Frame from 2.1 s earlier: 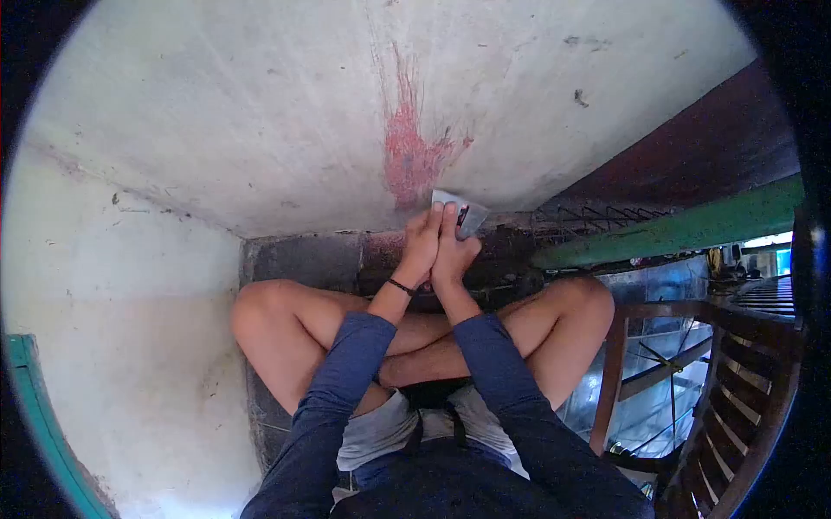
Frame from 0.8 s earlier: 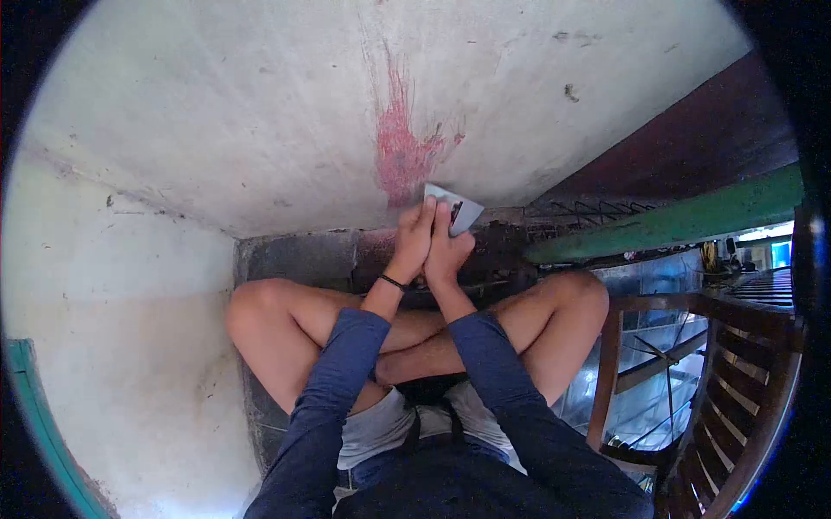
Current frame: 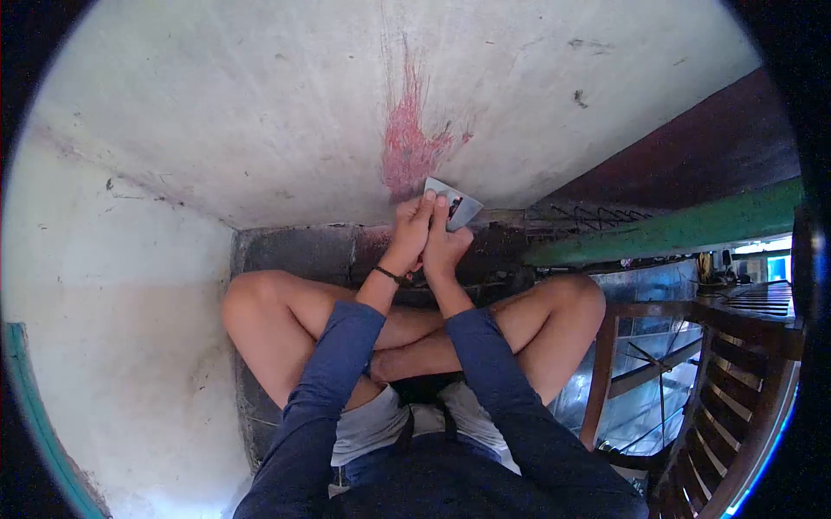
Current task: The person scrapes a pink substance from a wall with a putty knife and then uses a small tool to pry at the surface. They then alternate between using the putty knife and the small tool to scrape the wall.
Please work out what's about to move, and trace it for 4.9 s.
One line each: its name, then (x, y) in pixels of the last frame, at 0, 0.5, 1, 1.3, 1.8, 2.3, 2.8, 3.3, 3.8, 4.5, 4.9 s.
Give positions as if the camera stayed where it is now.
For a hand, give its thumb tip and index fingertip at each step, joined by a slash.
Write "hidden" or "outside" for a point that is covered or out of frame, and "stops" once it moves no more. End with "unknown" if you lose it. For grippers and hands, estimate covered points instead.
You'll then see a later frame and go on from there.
metal putty knife: (452, 209) (445, 220) (450, 211) (451, 212) (440, 223) (446, 208) (436, 222) (447, 210) (439, 217) (439, 222) (446, 210)
left hand: (431, 198)/(443, 212) (426, 205)/(438, 220) (430, 197)/(441, 213) (431, 198)/(445, 210) (422, 206)/(434, 219) (426, 194)/(438, 208) (415, 207)/(430, 224) (425, 196)/(437, 209) (420, 205)/(430, 221) (422, 206)/(434, 221) (425, 197)/(436, 210)
right hand: (441, 204)/(435, 217) (436, 211)/(430, 222) (438, 203)/(432, 216) (441, 204)/(433, 217) (434, 210)/(428, 225) (435, 204)/(429, 215) (425, 215)/(423, 229) (435, 202)/(429, 216) (432, 206)/(427, 222) (431, 215)/(426, 227) (435, 201)/(428, 215)

